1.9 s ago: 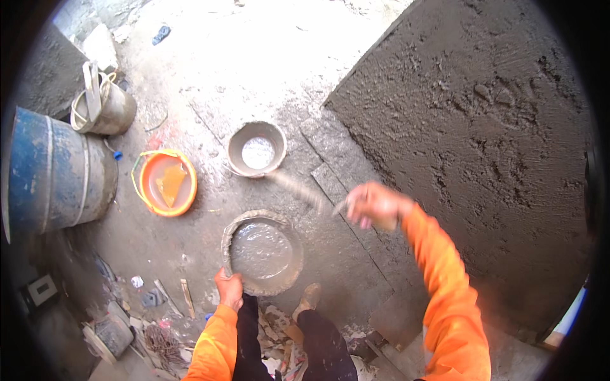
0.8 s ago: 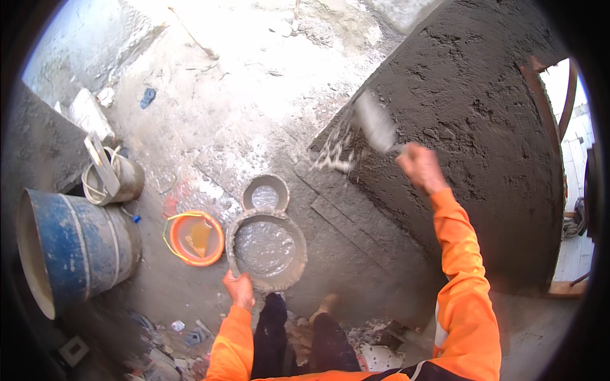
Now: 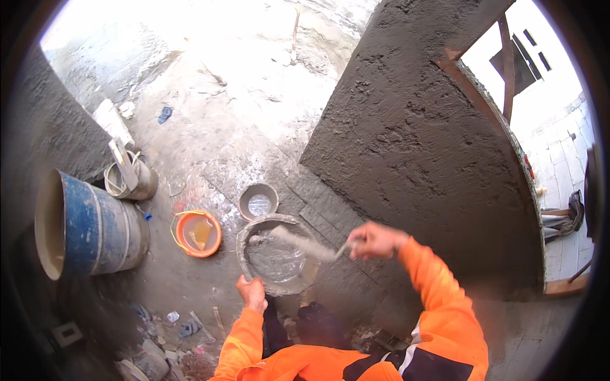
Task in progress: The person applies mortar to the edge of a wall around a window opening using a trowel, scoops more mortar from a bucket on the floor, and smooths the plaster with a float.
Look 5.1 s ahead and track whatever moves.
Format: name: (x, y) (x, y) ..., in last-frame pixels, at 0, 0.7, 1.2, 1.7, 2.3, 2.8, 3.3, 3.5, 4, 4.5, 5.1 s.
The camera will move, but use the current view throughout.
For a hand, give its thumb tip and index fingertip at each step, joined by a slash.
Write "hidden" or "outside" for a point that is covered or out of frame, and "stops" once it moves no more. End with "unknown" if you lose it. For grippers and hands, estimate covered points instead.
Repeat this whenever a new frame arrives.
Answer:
pointed steel trowel: (313, 248) (329, 286) (398, 166) (334, 296) (387, 234) (331, 306) (408, 233) (362, 298) (391, 292) (359, 296) (404, 216)
large mortar-coated bucket: (277, 254) (320, 283) (303, 294) (322, 288) (311, 295) (325, 295) (316, 307) (343, 305) (346, 303) (349, 306) (328, 302)
left hand: (260, 278)/(257, 271) (304, 308)/(298, 299) (291, 319)/(285, 310) (307, 314)/(301, 306) (299, 320)/(293, 311) (308, 319)/(300, 311) (306, 329)/(301, 322) (329, 327)/(324, 320) (333, 328)/(328, 321) (339, 330)/(334, 323) (323, 331)/(312, 324)
right hand: (352, 250)/(352, 246) (358, 296)/(356, 286) (413, 199)/(412, 191) (362, 307)/(362, 298) (412, 255)/(412, 246) (359, 319)/(359, 311) (421, 257)/(421, 250) (382, 306)/(380, 300) (422, 281)/(415, 277) (382, 302)/(379, 297) (420, 223)/(414, 222)

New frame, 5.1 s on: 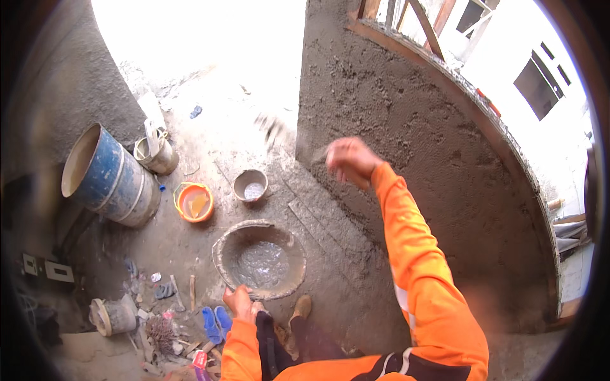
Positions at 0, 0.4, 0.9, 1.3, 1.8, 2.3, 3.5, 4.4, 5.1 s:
pointed steel trowel: (316, 155) (285, 257) (252, 238) (316, 40) (374, 95) (258, 213) outside (295, 18) (240, 216)
large mortar-coated bucket: (260, 259) (267, 260) (254, 235) (221, 218) (213, 223) (235, 223) (220, 201) (232, 191) (242, 197)
left hand: (248, 288)/(240, 277) (251, 286)/(246, 275) (236, 259)/(230, 249) (203, 240)/(201, 231) (191, 242)/(189, 234) (211, 242)/(211, 231) (200, 224)/(199, 213) (208, 214)/(208, 202) (215, 216)/(213, 199)
right hand: (336, 165)/(333, 166) (318, 262)/(316, 255) (293, 249)/(295, 238) (337, 64)/(345, 64) (382, 116)/(390, 117) (281, 233)/(282, 225) (334, 7)/(338, 8) (341, 10)/(344, 13) (265, 236)/(271, 228)

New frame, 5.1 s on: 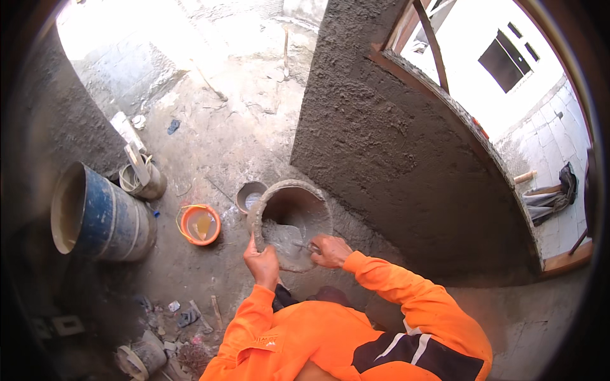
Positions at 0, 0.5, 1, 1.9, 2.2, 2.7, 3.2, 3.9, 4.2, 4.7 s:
pointed steel trowel: (288, 240) (329, 183) (350, 254) (325, 277) (376, 195) (338, 279) (317, 274) (326, 258) (334, 274) (308, 282)
large mortar-coated bucket: (292, 225) (287, 255) (335, 270) (301, 289) (293, 297) (322, 268) (308, 272) (308, 274) (318, 261) (300, 276)
left hand: (270, 247)/(262, 231) (274, 281)/(263, 271) (318, 295)/(310, 283) (297, 310)/(286, 304) (291, 314)/(280, 307) (323, 288)/(314, 273) (302, 294)/(289, 290) (307, 291)/(293, 279) (318, 284)/(310, 269) (294, 297)/(279, 293)
right hand: (317, 253)/(318, 245) (356, 183)/(353, 183) (370, 269)/(369, 263) (349, 280)/(347, 277) (387, 216)/(387, 214) (344, 279)/(343, 275) (343, 282)/(342, 276) (352, 265)/(349, 260) (339, 276)/(339, 273) (333, 290)/(333, 285)

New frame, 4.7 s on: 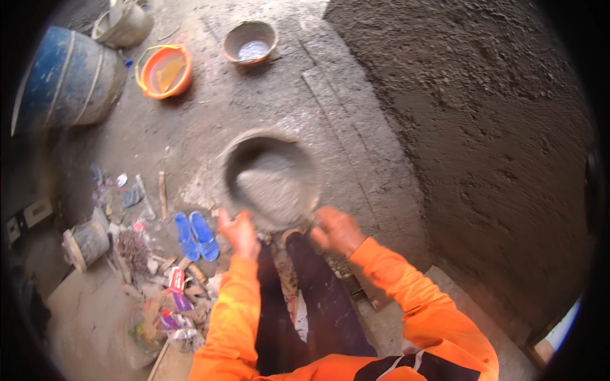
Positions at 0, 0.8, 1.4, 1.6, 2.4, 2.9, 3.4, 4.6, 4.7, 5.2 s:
pointed steel trowel: (278, 196) (298, 166) (287, 193) (297, 176) (347, 222) (333, 235) (503, 158) (365, 264) (353, 267) (541, 128)
large mortar-coated bucket: (271, 180) (262, 187) (292, 168) (291, 172) (270, 210) (373, 215) (267, 232) (390, 265) (331, 246) (234, 268)
left hand: (246, 214)/(227, 199) (239, 194)/(236, 188) (247, 202)/(227, 211) (250, 190)/(245, 180) (250, 218)/(244, 192) (326, 253)/(314, 263) (229, 240)/(220, 211) (311, 310)/(277, 274) (266, 283)/(225, 243) (195, 292)/(168, 266)
right hand: (315, 229)/(319, 219) (315, 206)/(313, 187) (303, 212)/(309, 203) (318, 218)/(326, 211) (389, 243)/(387, 233) (342, 250)/(349, 236) (503, 194)/(499, 192) (404, 300)/(414, 282) (397, 298)/(405, 282) (532, 184)/(529, 180)

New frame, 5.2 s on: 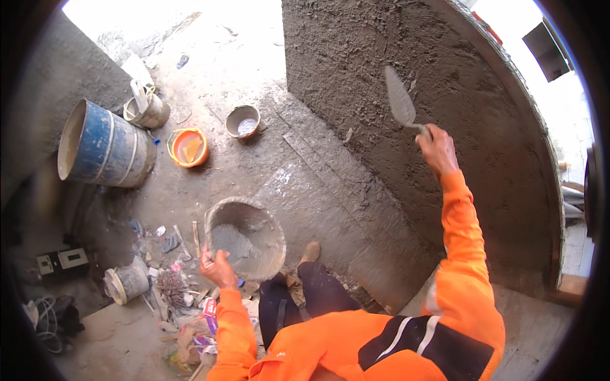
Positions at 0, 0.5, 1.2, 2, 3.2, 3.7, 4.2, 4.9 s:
pointed steel trowel: (402, 103) (259, 176) (227, 72) (209, 16) (226, 46) (237, 16) outside (212, 33)
large mortar-coated bucket: (244, 238) (264, 159) (187, 70) (227, 14) (224, 23) outside outside outside
left hand: (221, 251)/(208, 238) (226, 164)/(224, 147) (170, 70)/(160, 74) (196, 16)/(195, 9) (209, 11)/(217, 4) outside outside outside
right hand: (413, 141)/(415, 140) (285, 211)/(282, 189) (211, 117)/(222, 105) (215, 48)/(207, 40) (217, 56)/(230, 52) (220, 40)/(236, 30) (234, 26)/(246, 16) (218, 36)/(209, 40)

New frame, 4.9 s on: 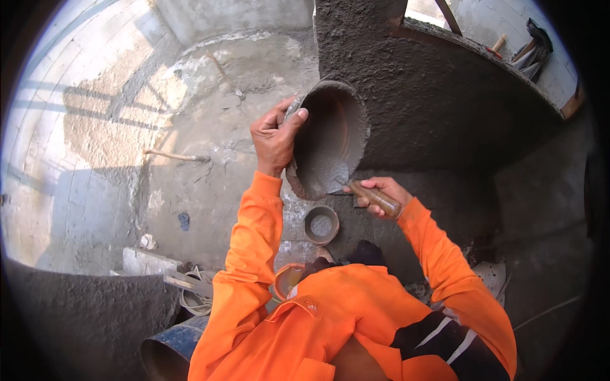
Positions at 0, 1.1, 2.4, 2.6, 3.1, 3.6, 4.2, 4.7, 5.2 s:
pointed steel trowel: (343, 181) (333, 136) (337, 167) (383, 206) (372, 238) (353, 251) (330, 275) (318, 285) (324, 294)
large mortar-coated bucket: (326, 139) (347, 111) (242, 221) (255, 239) (287, 288) (293, 267) (268, 251) (266, 259) (266, 259)
left hand: (301, 115)/(284, 135) (308, 93)/(299, 102) (219, 220)/(216, 230) (234, 249)/(233, 256) (279, 304)/(280, 311) (282, 283)/(282, 286) (261, 267)/(259, 266) (225, 288)/(220, 290) (182, 286)/(182, 291)
right hand: (364, 180)/(345, 190) (372, 155)/(341, 153) (350, 205)/(350, 185) (380, 221)/(384, 208) (391, 257)/(390, 255) (368, 266)/(367, 262) (336, 295)/(338, 289) (325, 306)/(326, 301) (331, 315)/(331, 309)

